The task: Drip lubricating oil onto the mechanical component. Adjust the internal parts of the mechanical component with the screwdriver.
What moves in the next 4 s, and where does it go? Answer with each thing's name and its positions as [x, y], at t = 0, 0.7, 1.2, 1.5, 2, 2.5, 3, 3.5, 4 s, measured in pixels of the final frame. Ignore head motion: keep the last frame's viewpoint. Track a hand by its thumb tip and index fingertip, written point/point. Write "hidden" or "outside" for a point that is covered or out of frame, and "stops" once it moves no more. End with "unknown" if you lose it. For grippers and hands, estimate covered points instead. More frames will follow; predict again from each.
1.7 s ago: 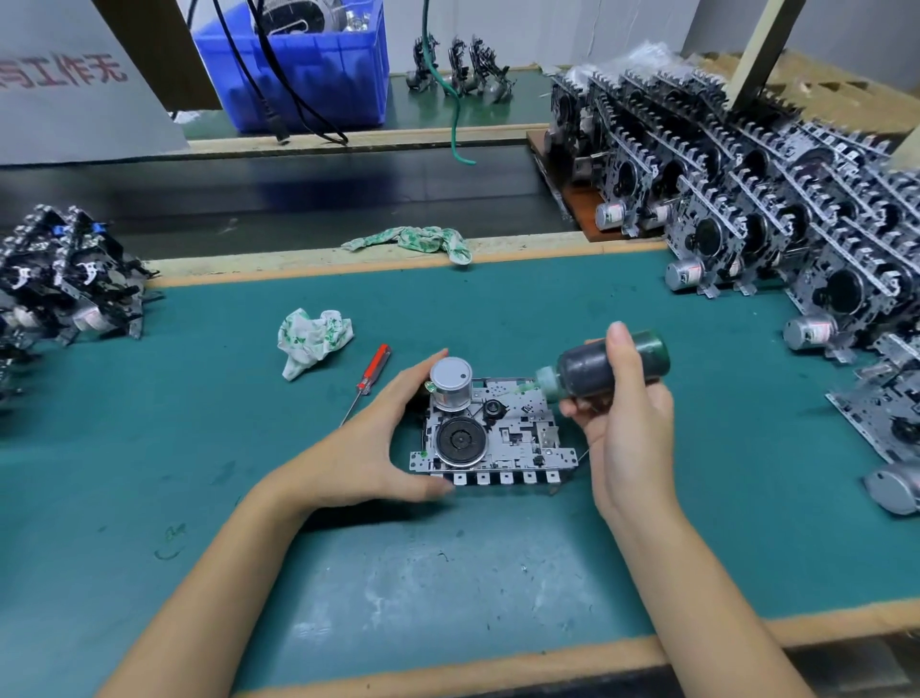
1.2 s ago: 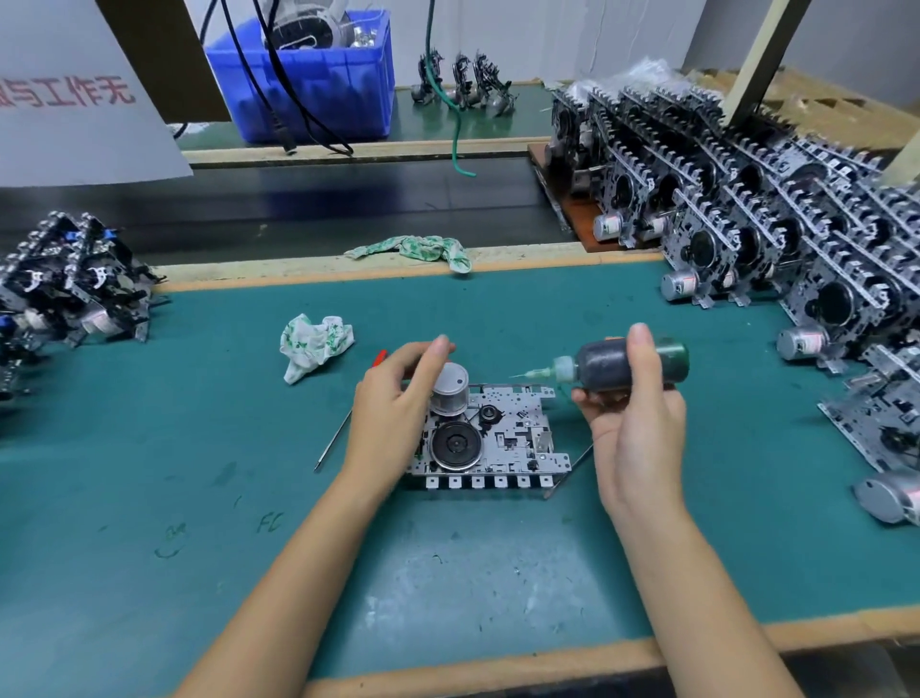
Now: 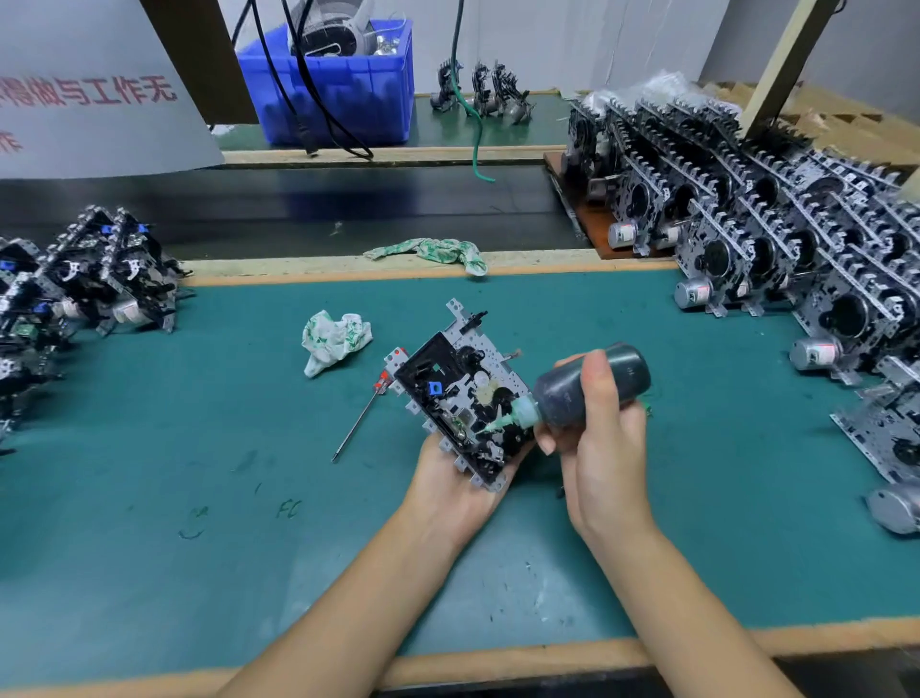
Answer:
metal cassette mechanism with motor: [460, 399] [463, 399] [479, 393] [491, 430] [482, 431] [475, 463] [486, 445] [452, 458] [455, 471]
dark oil bottle with green nozzle: [582, 390] [580, 390] [637, 357] [578, 348] [551, 357] stops
left hand: [487, 398]/[488, 390] [491, 394]/[522, 385] [431, 351]/[450, 341] [466, 376]/[475, 360] [460, 403]/[462, 381] [475, 433]/[474, 392] [395, 355]/[473, 398] [395, 380]/[500, 412] [404, 398]/[506, 437]
right hand: [583, 353]/[560, 381] [576, 354]/[560, 378] [654, 342]/[622, 341] [550, 352]/[572, 317] [489, 417]/[534, 360] [493, 517]/[476, 400] [504, 477]/[438, 457] [583, 466]/[561, 433] [496, 474]/[516, 529]

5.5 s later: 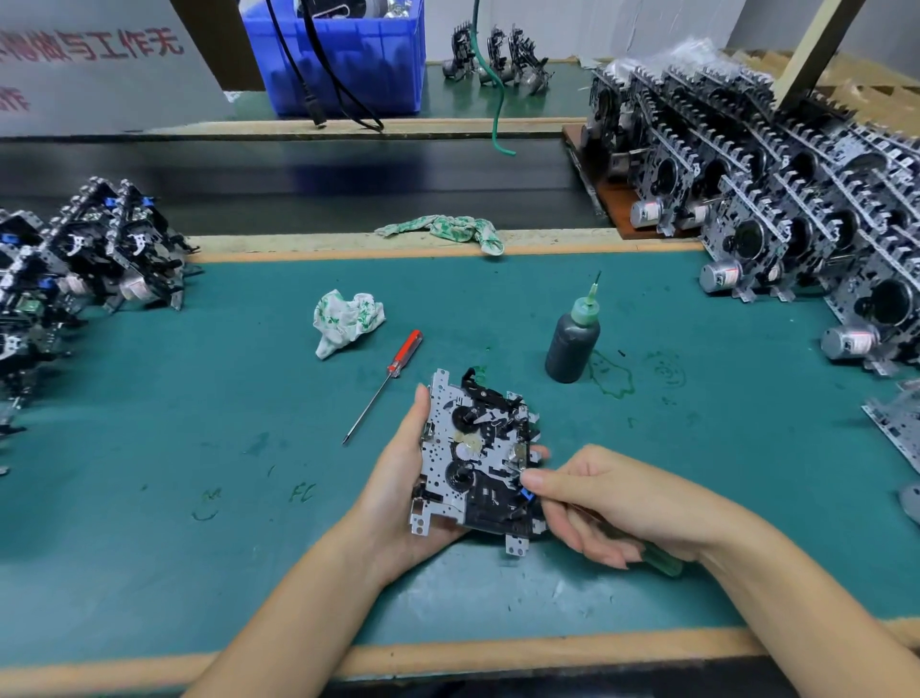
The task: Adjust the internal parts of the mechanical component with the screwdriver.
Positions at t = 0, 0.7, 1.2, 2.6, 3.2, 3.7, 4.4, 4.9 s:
metal cassette mechanism with motor: [479, 461] [484, 463] [482, 473] [474, 474] [506, 460] [502, 460] [511, 460] [513, 471]
green-handled screwdriver: [644, 551] [655, 537] [688, 563] [592, 450] [657, 436] stops
left hand: [430, 387]/[524, 427] [437, 389]/[523, 427] [432, 396]/[532, 440] [443, 387]/[537, 441] [478, 467]/[413, 507] [505, 531]/[411, 550] [506, 533]/[412, 526] [491, 547]/[421, 539]
right hand: [515, 466]/[569, 545] [514, 470]/[599, 526] [519, 484]/[605, 543] [571, 466]/[564, 409] [544, 512]/[587, 478] [544, 504]/[587, 482] [539, 511]/[591, 495] [547, 517]/[605, 499]

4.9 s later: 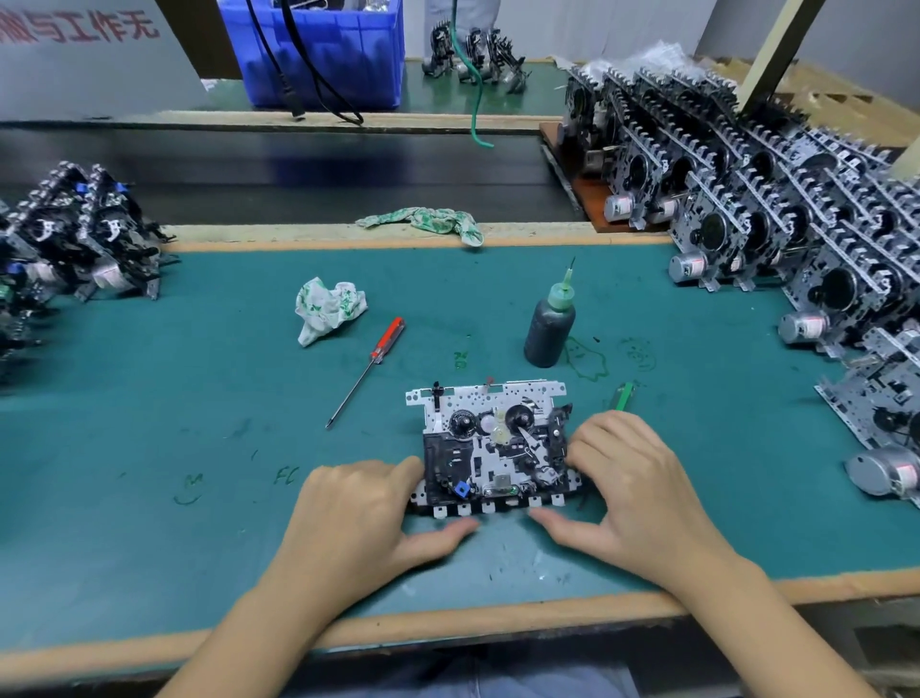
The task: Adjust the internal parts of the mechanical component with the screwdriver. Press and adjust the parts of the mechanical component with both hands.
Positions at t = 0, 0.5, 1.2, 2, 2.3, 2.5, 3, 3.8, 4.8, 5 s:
metal cassette mechanism with motor: [493, 448] [494, 440] [494, 447] [495, 446] [490, 453] [489, 460] [486, 432] [505, 432] stops
left hand: [472, 518]/[405, 513] [464, 490]/[385, 501] [493, 524]/[393, 511] [500, 537]/[399, 512] [484, 516]/[410, 516] [439, 445]/[380, 508] [435, 372]/[411, 401] [516, 395]/[529, 385] [516, 397]/[525, 395] [517, 395]/[526, 393]
right hand: [525, 490]/[580, 474] [521, 504]/[576, 478] [522, 494]/[580, 485] [524, 497]/[580, 486] [534, 482]/[579, 488] [555, 440]/[594, 504] [505, 459]/[535, 410] [497, 451]/[504, 408] [540, 451]/[537, 405] [551, 459]/[560, 436]

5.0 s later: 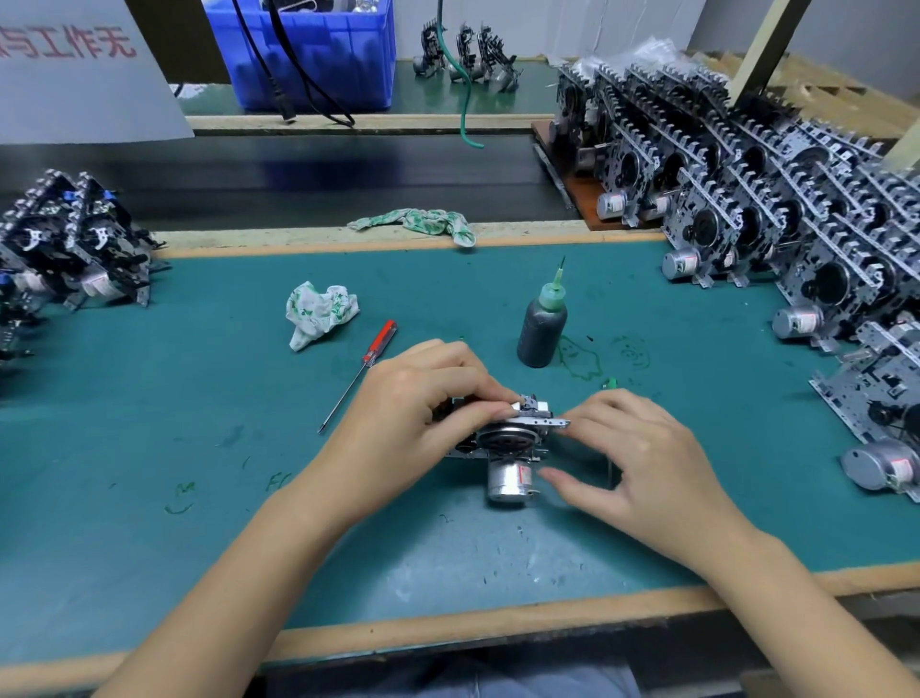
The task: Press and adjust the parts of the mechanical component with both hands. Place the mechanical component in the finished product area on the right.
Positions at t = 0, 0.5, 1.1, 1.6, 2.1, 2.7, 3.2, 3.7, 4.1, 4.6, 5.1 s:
metal cassette mechanism with motor: [497, 438] [498, 437] [498, 437] [500, 437] [488, 434] [785, 317] [788, 299] stops
metal cassette mechanism with motor: hidden hidden hidden hidden hidden hidden hidden hidden outside outside [17, 321]
left hand: [507, 398]/[517, 396] [507, 400]/[516, 399] [508, 397]/[517, 394] [508, 396]/[533, 386] [451, 398]/[455, 395] [747, 270]/[794, 225] [769, 351]/[768, 268] [759, 303]/[762, 296] [354, 355]/[366, 362] outside [0, 275]/[10, 287]
right hand: [544, 461]/[553, 438] [495, 457]/[498, 395] [501, 461]/[500, 417] [523, 473]/[526, 437] [485, 412]/[542, 406] [801, 276]/[839, 314] [807, 248]/[834, 262] [773, 226]/[796, 245] [336, 313]/[353, 312] unknown

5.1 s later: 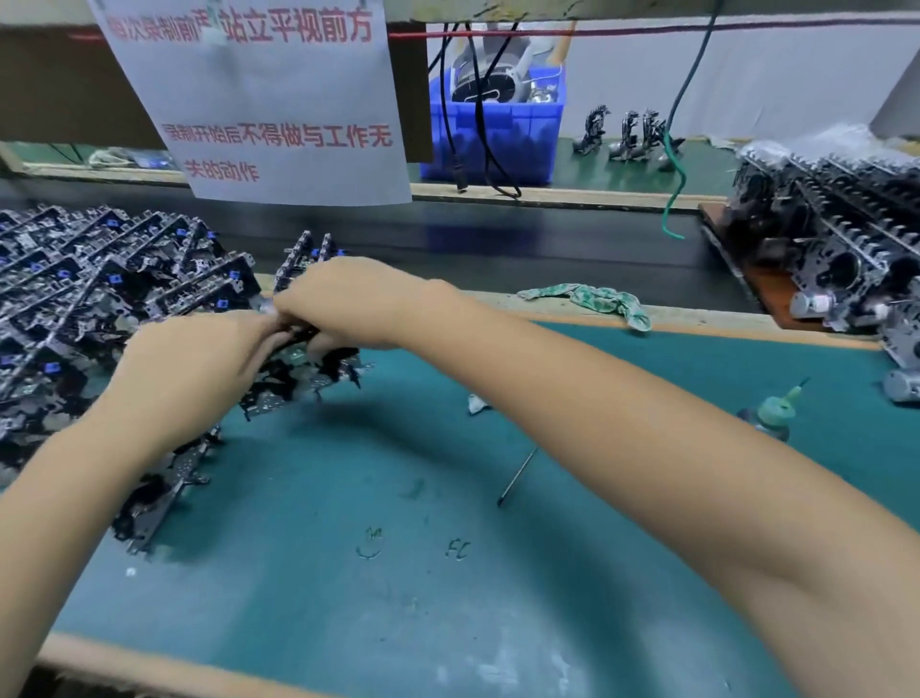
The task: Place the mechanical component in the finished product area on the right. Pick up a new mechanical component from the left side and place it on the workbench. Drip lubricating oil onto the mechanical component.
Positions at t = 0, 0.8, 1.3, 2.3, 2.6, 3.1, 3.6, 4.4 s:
metal cassette mechanism with motor: [299, 367] [797, 575] [823, 569] [803, 571] [780, 567] [722, 560] [724, 562] [771, 570]
dark oil bottle with green nozzle: [765, 423] [765, 423] [765, 423] [824, 406] [910, 449] [789, 540] [762, 532] [912, 475]
left hand: [288, 325]/[280, 331] [711, 652]/[713, 478] [705, 644]/[705, 471] [709, 657]/[705, 465] [697, 657]/[668, 440] [693, 646]/[666, 468] [695, 643]/[671, 476] [696, 645]/[676, 476]
right hand: [292, 331]/[273, 303] [717, 602]/[730, 594] [795, 544]/[771, 545] [811, 394]/[798, 384] [893, 449]/[891, 438] [784, 505]/[771, 515] [749, 492]/[730, 514] outside/[886, 430]

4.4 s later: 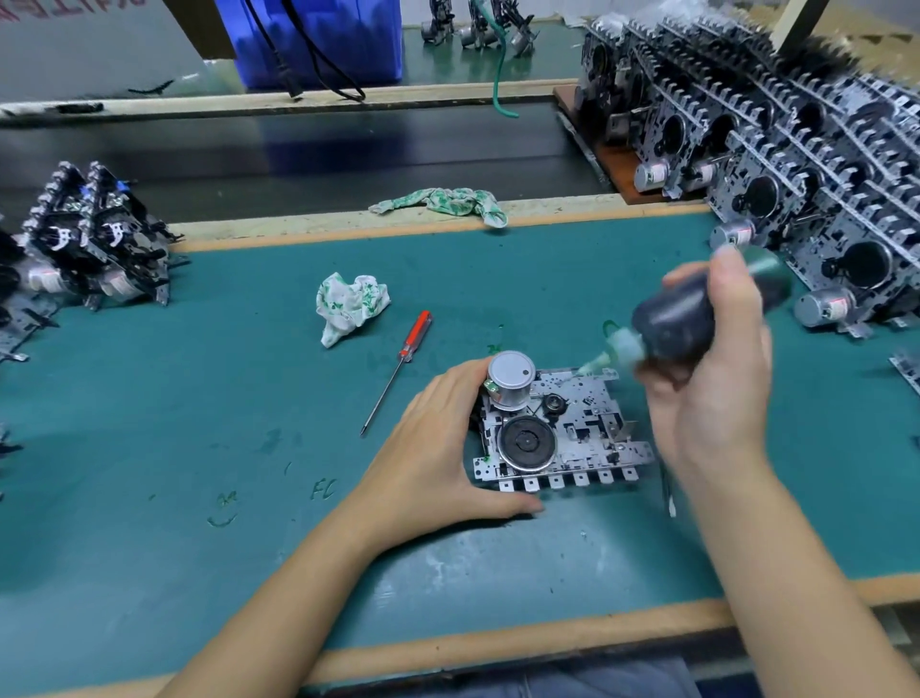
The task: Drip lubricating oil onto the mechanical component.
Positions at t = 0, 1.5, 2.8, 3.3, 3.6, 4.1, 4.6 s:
metal cassette mechanism with motor: [558, 426] [569, 426] [477, 380] [475, 379] [473, 381] [470, 377] [546, 415]
dark oil bottle with green nozzle: [701, 309] [680, 282] [624, 327] [634, 324] [626, 328] [656, 276] [603, 310]
left hand: [550, 509]/[522, 362] [559, 377]/[521, 351] [465, 419]/[485, 455] [491, 403]/[495, 441] [476, 456]/[490, 456] [467, 413]/[457, 425] [515, 330]/[513, 347]
right hand: [704, 252]/[684, 273] [679, 231]/[651, 269] [608, 296]/[578, 326] [606, 298]/[597, 320] [604, 304]/[586, 325] [653, 268]/[611, 269] [570, 329]/[589, 289]

